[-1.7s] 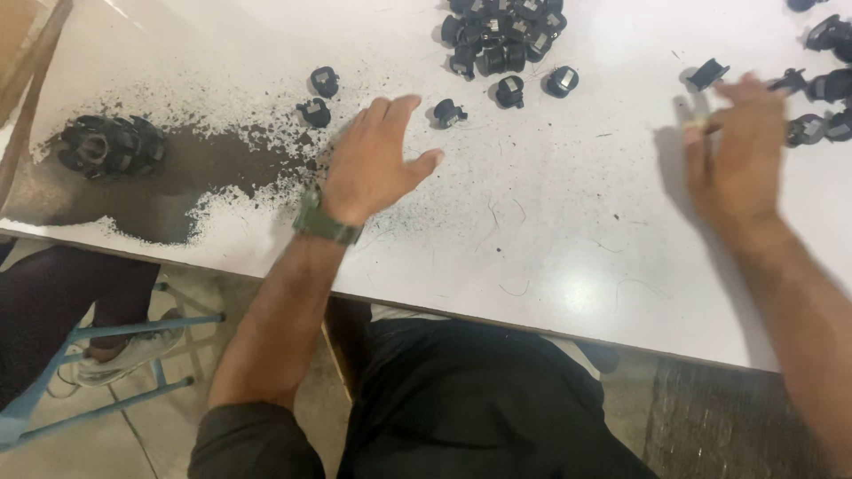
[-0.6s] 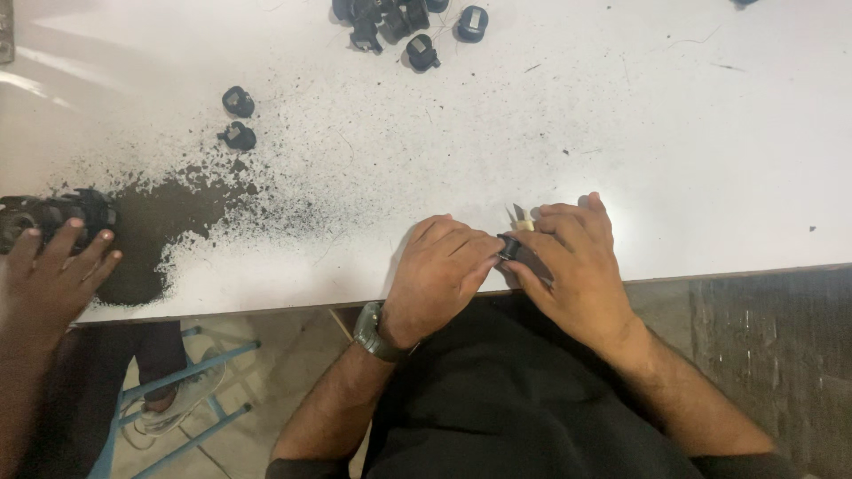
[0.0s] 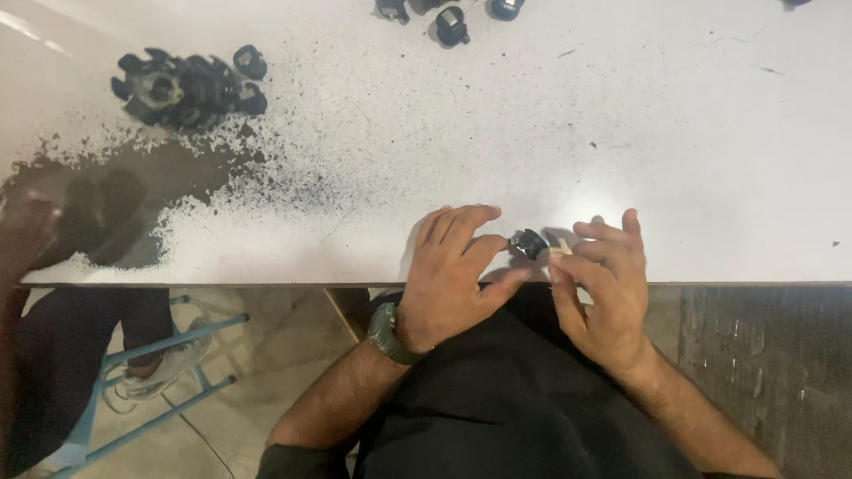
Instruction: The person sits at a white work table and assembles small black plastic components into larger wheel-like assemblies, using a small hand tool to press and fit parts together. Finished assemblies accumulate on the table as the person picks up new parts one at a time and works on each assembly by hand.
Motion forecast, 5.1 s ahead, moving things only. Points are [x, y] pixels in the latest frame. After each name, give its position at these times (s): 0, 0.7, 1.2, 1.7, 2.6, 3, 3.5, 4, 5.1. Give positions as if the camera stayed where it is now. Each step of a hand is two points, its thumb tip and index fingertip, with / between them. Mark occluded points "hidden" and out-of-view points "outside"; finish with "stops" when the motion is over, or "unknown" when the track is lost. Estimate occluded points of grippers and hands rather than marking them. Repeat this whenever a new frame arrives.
small snips with cream handle: [559, 249] [547, 277] [548, 279] [542, 279] [549, 231] [547, 233] [551, 232] [552, 230] [536, 278]
left hand: [517, 274]/[503, 245] [509, 269]/[509, 262] [512, 259]/[509, 251] [509, 261]/[514, 246] [496, 261]/[493, 251] [510, 267]/[509, 256] [510, 249]/[505, 228] [501, 254]/[494, 250] [503, 258]/[494, 254]
right hand: [548, 264]/[554, 257] [539, 275]/[542, 266] [540, 274]/[544, 268] [538, 275]/[540, 272] [525, 269]/[538, 240] [527, 274]/[535, 242] [530, 274]/[539, 243] [529, 272]/[540, 240] [530, 282]/[534, 270]

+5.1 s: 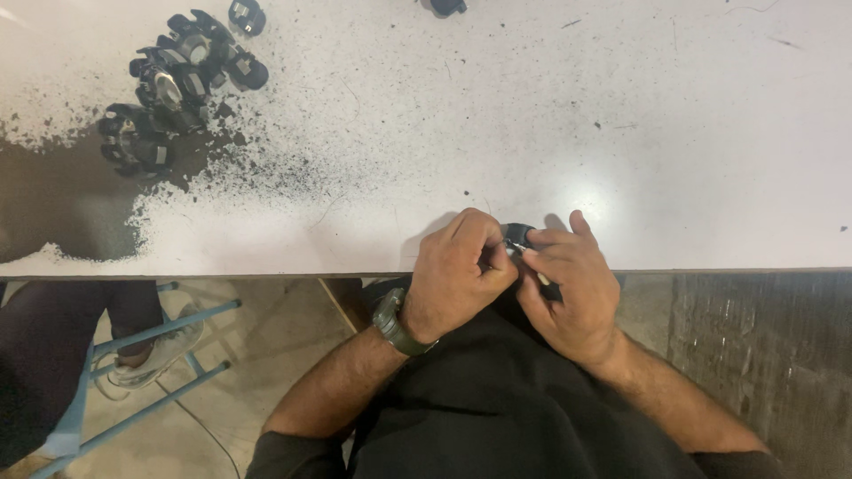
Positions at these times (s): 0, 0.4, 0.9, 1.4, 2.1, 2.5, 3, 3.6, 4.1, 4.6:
small snips with cream handle: [535, 266] [745, 75] [585, 199] [460, 295] [546, 232] [546, 223] [587, 204] [608, 201] [587, 235] [567, 245]
small black plastic bobbin: [516, 238] [709, 46] hidden hidden hidden hidden hidden hidden hidden hidden
small black plastic bobbin: [246, 16] [246, 16] [246, 16] [246, 16] outside outside stops
black wheel-like stator with metal hub: [169, 88] [169, 88] [169, 88] [169, 88] [169, 88] [194, 59] [432, 133] [451, 133] [527, 247] [516, 247]
left hand: [500, 245]/[491, 242] [479, 246]/[475, 242] [297, 245]/[285, 245] [257, 93]/outside [317, 33]/outside [258, 100]/outside [253, 38]/outside [437, 172]/[472, 53] [546, 283]/[520, 222] [485, 243]/[478, 223]
right hand: [528, 269]/[532, 259] [720, 89]/[735, 68] outside [458, 306]/[463, 296] [543, 237]/[543, 228] [549, 232]/[547, 220] [583, 217]/[590, 207] [604, 209]/[620, 201] [582, 243]/[604, 228] [554, 241]/[573, 230]

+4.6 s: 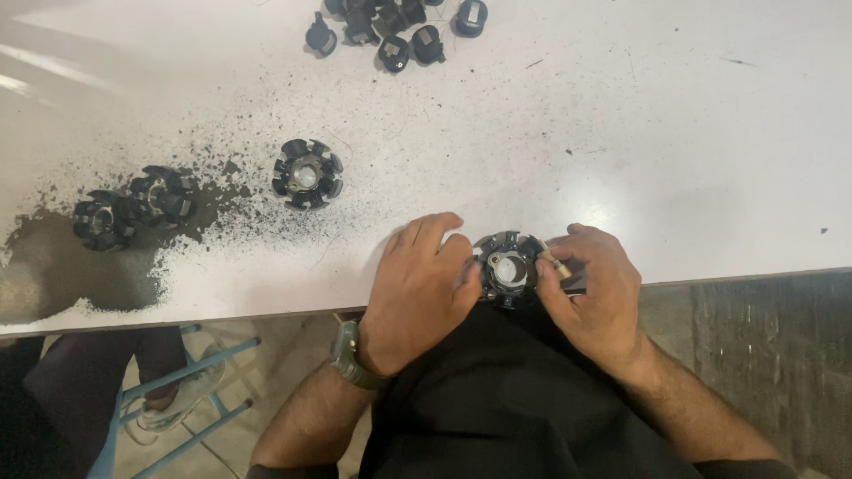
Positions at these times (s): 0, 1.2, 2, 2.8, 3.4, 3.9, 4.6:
small snips with cream handle: [555, 263] [553, 288] [555, 284] [560, 277] [551, 287] [552, 292] [537, 278]
left hand: [474, 268]/[465, 249] [523, 279]/[520, 265] [515, 264]/[511, 257] [500, 261]/[498, 251] [501, 261]/[503, 247] [501, 266]/[499, 256] [501, 273]/[496, 261]
right hand: [543, 261]/[558, 249] [538, 278]/[546, 266] [544, 276]/[546, 266] [542, 266]/[555, 253] [536, 282]/[546, 273] [535, 281]/[544, 275] [535, 283]/[538, 280]

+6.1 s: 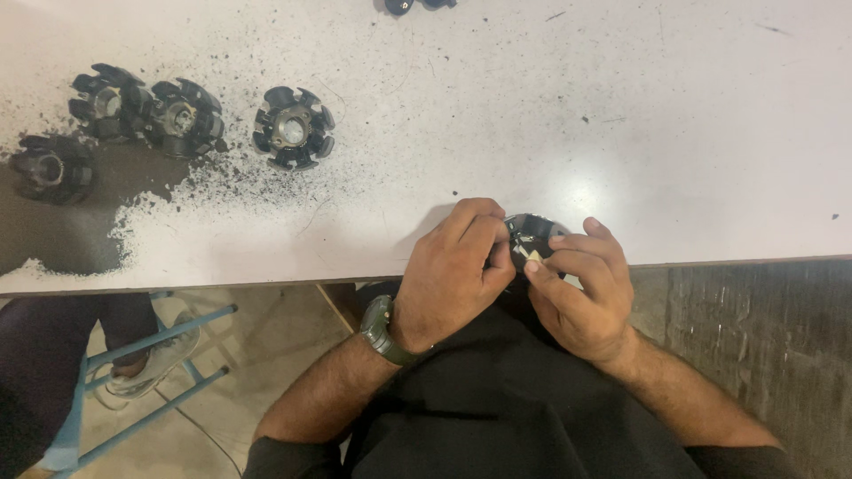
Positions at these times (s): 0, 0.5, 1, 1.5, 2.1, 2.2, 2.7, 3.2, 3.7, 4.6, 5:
small snips with cream handle: [532, 258] [534, 254] [566, 211] [665, 133] [535, 225] [534, 222] [509, 225] [517, 219] [520, 214] [517, 248] [518, 248]
black wheel-like stator with metal hub: [530, 249] [530, 248] [550, 225] [635, 133] stops
black wheel-like stator with metal hub: [294, 128] [294, 128] [294, 128] [425, 217] [482, 232] [484, 231] [447, 237] [468, 234] [465, 232] [477, 229] [478, 231]
left hand: [503, 248]/[499, 237] [503, 246]/[498, 234] [379, 179]/[361, 161] [431, 251]/[451, 147] [506, 259]/[482, 228] [497, 231]/[481, 222] [447, 227]/[436, 222] [470, 233]/[461, 225] [454, 275]/[450, 244] [481, 235]/[475, 214] [477, 229]/[471, 217]
right hand: [531, 266]/[529, 270] [536, 261]/[530, 266] [562, 228]/[570, 227] [658, 139]/[669, 134] [526, 228]/[540, 215] [520, 223]/[533, 207] [506, 228]/[521, 216] [500, 214]/[511, 198] [509, 217]/[523, 199] [504, 245]/[511, 227] [502, 241]/[508, 225]

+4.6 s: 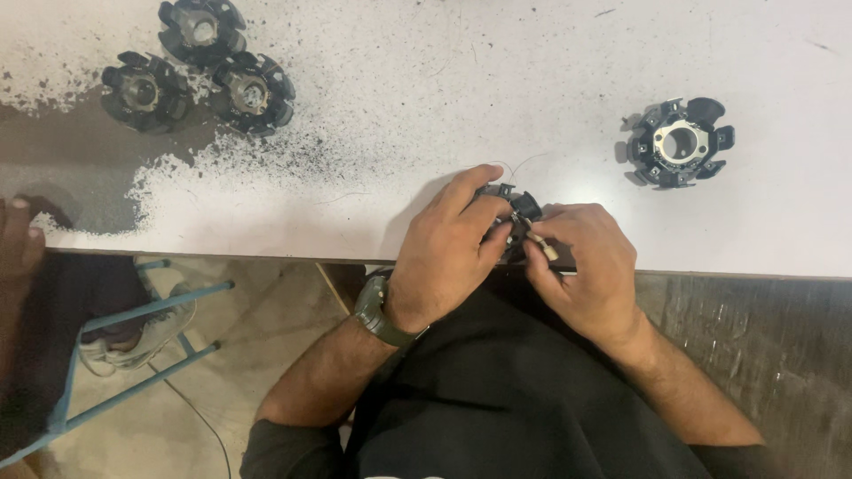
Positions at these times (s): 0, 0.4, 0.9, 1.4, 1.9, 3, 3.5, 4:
small snips with cream handle: [543, 246] [544, 246] [541, 240] [541, 241] [539, 239] [549, 221] stops
left hand: [507, 230]/[504, 208] [504, 224]/[500, 211] [509, 224]/[501, 215] [503, 222]/[496, 212] [503, 220]/[497, 210] [472, 194]/[462, 181] [497, 207]/[499, 190] [497, 210]/[499, 188]
right hand: [529, 242]/[541, 225] [527, 239]/[538, 222] [529, 235]/[535, 218] [530, 234]/[535, 221] [529, 228]/[531, 220] [534, 216]/[547, 203] stops

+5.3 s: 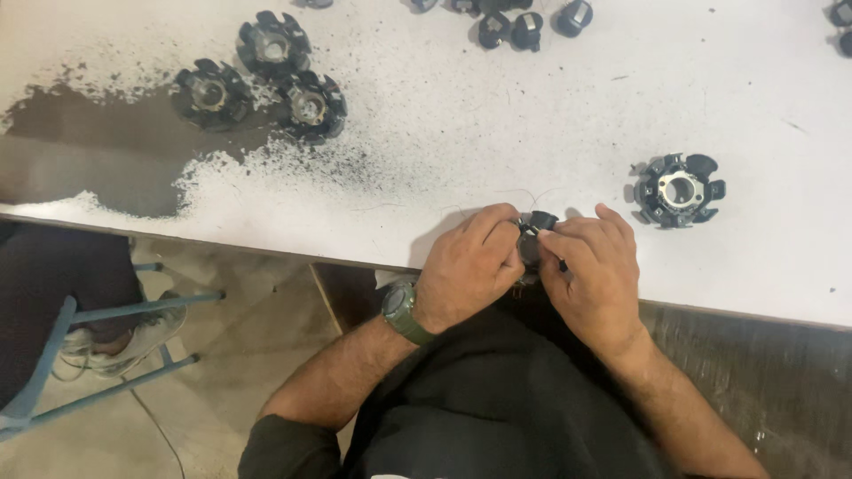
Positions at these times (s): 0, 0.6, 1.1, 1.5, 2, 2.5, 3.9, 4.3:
small snips with cream handle: [546, 245] [670, 201] [736, 174] [436, 358] [602, 262] [561, 274] [579, 269] [572, 261]
black wheel-like stator with metal hub: [531, 246] [637, 204] [709, 176] [721, 180] stops
black wheel-like stator with metal hub: [309, 106] [315, 98] [464, 205] [402, 185] [532, 258] [524, 253] stops
left hand: [511, 245]/[511, 232] [346, 112]/[265, 50] [480, 244]/[471, 133] [427, 221]/[402, 115] [541, 298]/[570, 245] [530, 257]/[533, 243] [511, 231]/[498, 215] [526, 251]/[524, 232]
right hand: [546, 246]/[546, 234] [660, 203]/[673, 199] [728, 177]/[748, 178] [434, 363]/[424, 356] [596, 271]/[617, 248] [549, 273]/[563, 261] [568, 263]/[581, 252] [559, 258]/[573, 245]

